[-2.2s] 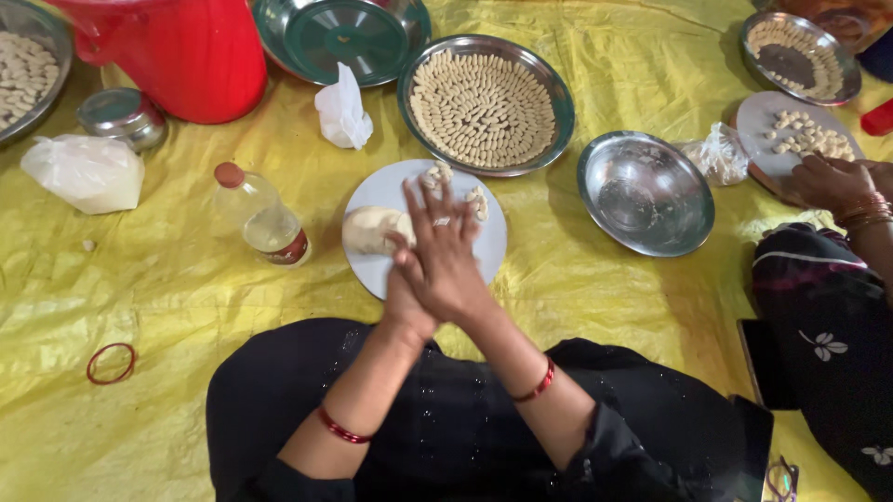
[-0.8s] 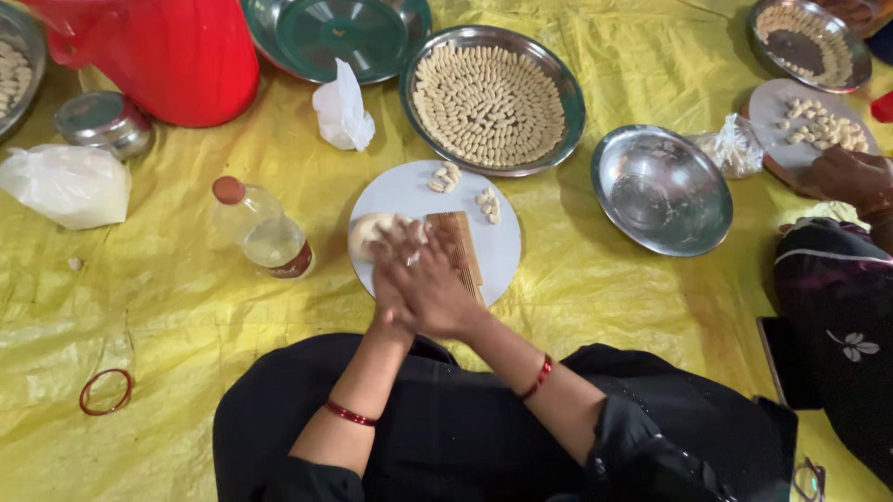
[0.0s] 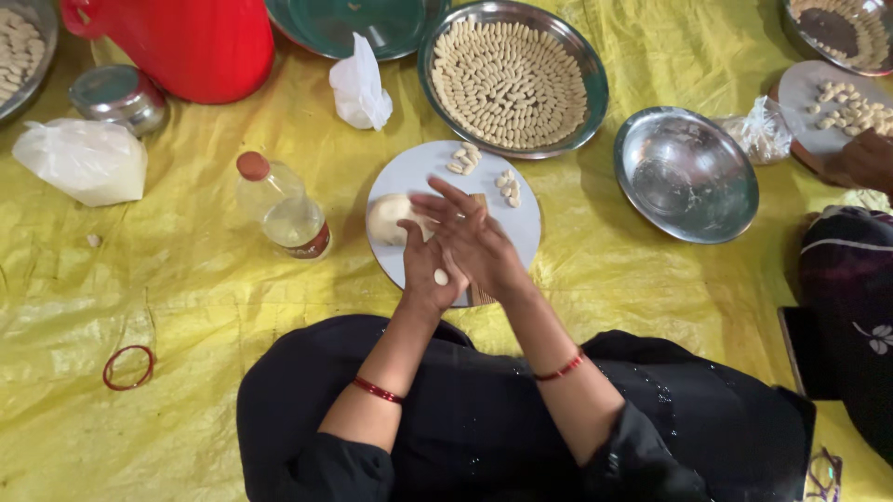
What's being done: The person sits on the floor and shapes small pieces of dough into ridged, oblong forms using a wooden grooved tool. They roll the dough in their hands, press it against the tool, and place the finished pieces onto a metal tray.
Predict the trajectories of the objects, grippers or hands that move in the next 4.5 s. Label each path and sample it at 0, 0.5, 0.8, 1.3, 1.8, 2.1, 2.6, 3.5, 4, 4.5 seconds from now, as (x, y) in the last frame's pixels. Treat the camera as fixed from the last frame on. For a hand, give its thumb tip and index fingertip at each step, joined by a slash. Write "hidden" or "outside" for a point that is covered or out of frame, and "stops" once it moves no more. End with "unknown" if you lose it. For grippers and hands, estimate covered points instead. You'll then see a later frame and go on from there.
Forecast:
small dough piece: (441, 278) (502, 254) (520, 256) (481, 241) (475, 221) (476, 209) hidden hidden hidden hidden
left hand: (401, 215)/(457, 204) (485, 261)/(472, 230) (476, 284)/(465, 241) (472, 287)/(469, 265) (471, 280)/(469, 275) (471, 282)/(471, 273) (472, 282)/(474, 274) (425, 243)/(480, 194) (421, 213)/(474, 191) (427, 218)/(486, 223)
right hand: (454, 221)/(425, 195) (501, 257)/(501, 245) (518, 253)/(517, 246) (475, 246)/(480, 228) (476, 214)/(484, 188) (479, 210)/(487, 192) (508, 181)/(515, 166) (422, 276)/(413, 212) (405, 280)/(402, 204) (423, 268)/(412, 208)

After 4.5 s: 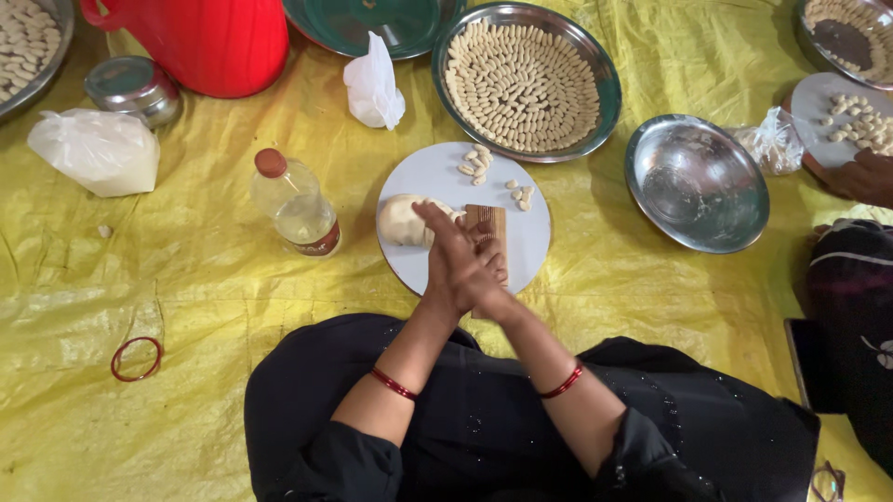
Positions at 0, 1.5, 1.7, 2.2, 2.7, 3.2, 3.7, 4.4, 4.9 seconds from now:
small dough piece: hidden (491, 225) (496, 213) (471, 180) stops
small dough piece: hidden hidden hidden hidden (527, 204) (528, 228) (516, 239) (496, 258) (481, 262)
left hand: (442, 215)/(501, 222) (494, 280)/(468, 235) (495, 282)/(469, 237) (499, 292)/(476, 259) (490, 252)/(480, 233) (478, 217)/(486, 210) (427, 198)/(458, 187) (423, 208)/(466, 196) (431, 215)/(488, 205)
right hand: (439, 265)/(430, 205) (488, 222)/(501, 200) (491, 204)/(505, 191) (515, 181)/(530, 173) (527, 212)/(539, 196) (512, 226)/(518, 225) (471, 274)/(473, 253) (467, 253)/(471, 237) (410, 263)/(407, 190)

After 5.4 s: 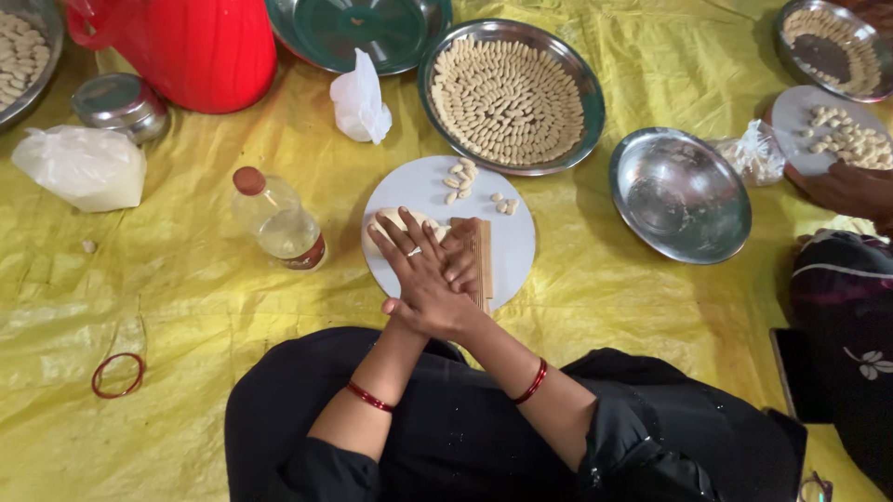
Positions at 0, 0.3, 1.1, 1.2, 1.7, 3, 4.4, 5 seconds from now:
small dough piece: (453, 277) (445, 279) (472, 254) (475, 251) (492, 235) (482, 199) hidden hidden
left hand: (424, 237)/(473, 233) (414, 224)/(465, 225) (489, 266)/(483, 251) (486, 274)/(479, 249) (471, 297)/(470, 246) (463, 285)/(464, 249) (445, 227)/(483, 222) (411, 227)/(454, 200)
right hand: (382, 295)/(383, 226) (446, 234)/(420, 204) (737, 164)/(742, 167) (766, 148)/(773, 135) (486, 238)/(493, 227) (493, 208)/(503, 194) (477, 259)/(471, 227) (387, 295)/(382, 216)

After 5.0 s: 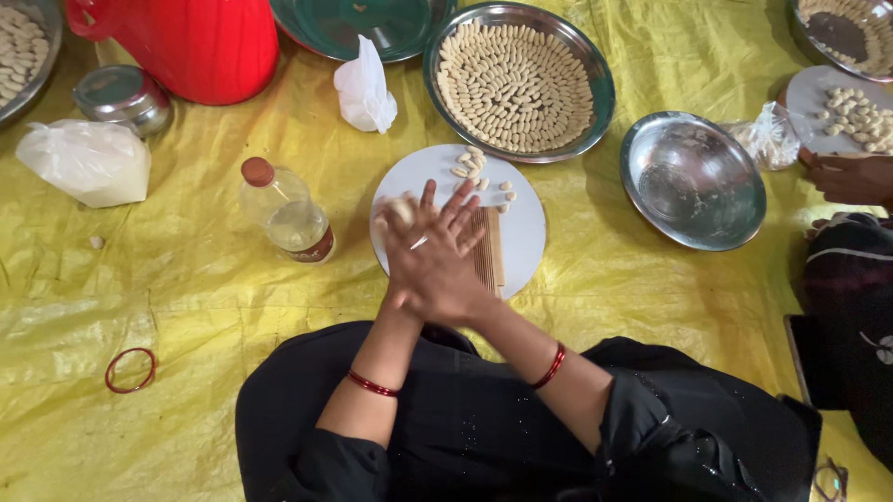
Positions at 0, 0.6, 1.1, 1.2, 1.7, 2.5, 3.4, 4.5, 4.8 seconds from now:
small dough piece: hidden hidden hidden hidden (460, 271) (478, 243) (480, 211) hidden hidden
small dough piece: hidden hidden hidden hidden (509, 196) (509, 196) hidden (506, 206) (469, 246)
left hand: (418, 221)/(460, 191) (403, 215)/(445, 190) (428, 216)/(453, 245) (428, 216)/(452, 236) (412, 203)/(472, 186) (476, 286)/(458, 247) (471, 282)/(458, 243) (474, 281)/(476, 276) (464, 218)/(479, 209)
right hand: (396, 290)/(388, 209) (381, 278)/(372, 201) (387, 285)/(383, 231) (403, 278)/(395, 234) (462, 273)/(468, 251) (476, 244)/(486, 217) (486, 182)/(493, 172) (506, 212)/(505, 205) (478, 246)/(482, 229)

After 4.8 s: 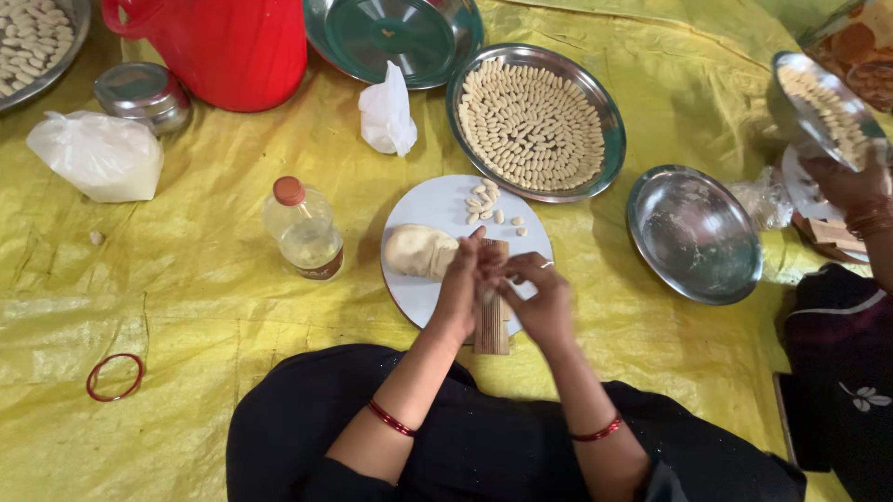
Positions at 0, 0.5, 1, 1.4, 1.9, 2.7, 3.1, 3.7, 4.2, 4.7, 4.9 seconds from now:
small dough piece: (491, 280) (483, 288) (474, 297) (467, 303) (511, 270) (499, 259) (497, 248) hidden hidden hidden hidden
left hand: (483, 250)/(497, 243) (450, 259)/(508, 244) (457, 257)/(508, 265) (425, 244)/(496, 235) (488, 292)/(476, 296) (475, 315)/(475, 299) (477, 314)/(471, 273) (478, 310)/(472, 272) (504, 294)/(495, 278) (456, 258)/(500, 239) (477, 262)/(517, 244)
right hand: (495, 279)/(500, 263) (430, 297)/(441, 232) (412, 331)/(420, 261) (491, 282)/(476, 245) (502, 277)/(508, 268) (490, 261)/(503, 233) (496, 255)/(502, 243) (525, 239)/(525, 217) (517, 244)/(531, 225) (434, 309)/(449, 255) (425, 321)/(438, 240)

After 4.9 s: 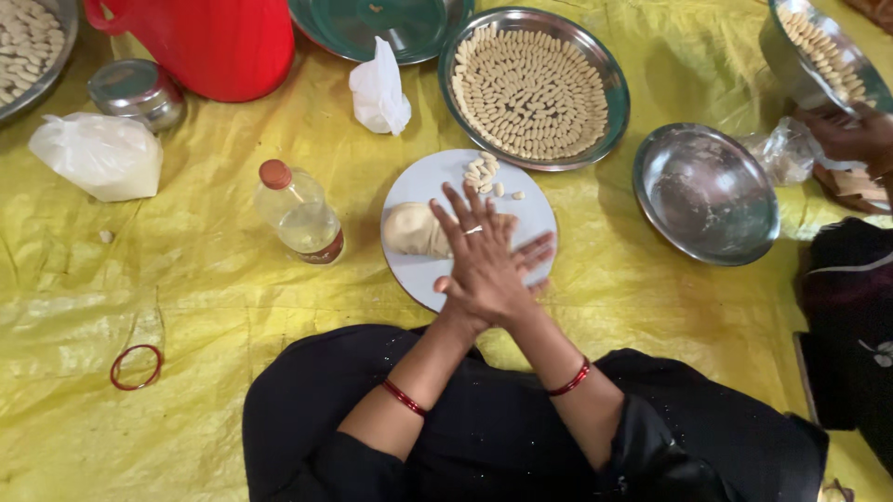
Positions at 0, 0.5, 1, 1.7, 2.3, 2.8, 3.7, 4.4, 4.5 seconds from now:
small dough piece: hidden hidden (472, 287) (504, 244) (492, 238) (492, 222) hidden hidden hidden
small dough piece: (518, 195) (518, 195) (518, 195) (518, 195) (518, 195) (514, 204) (506, 222) hidden hidden
left hand: (472, 235)/(513, 214) (453, 239)/(520, 224) (446, 221)/(500, 222) (493, 283)/(474, 257) (482, 293)/(471, 253) (486, 293)/(485, 289) (485, 232)/(511, 234) (453, 245)/(508, 223) (458, 239)/(510, 225)
right hand: (421, 295)/(430, 215) (421, 301)/(431, 213) (494, 264)/(462, 209) (499, 249)/(506, 238) (487, 246)/(500, 214) (493, 224)/(504, 214) (515, 234)/(519, 219) (421, 324)/(432, 240) (441, 307)/(451, 226)

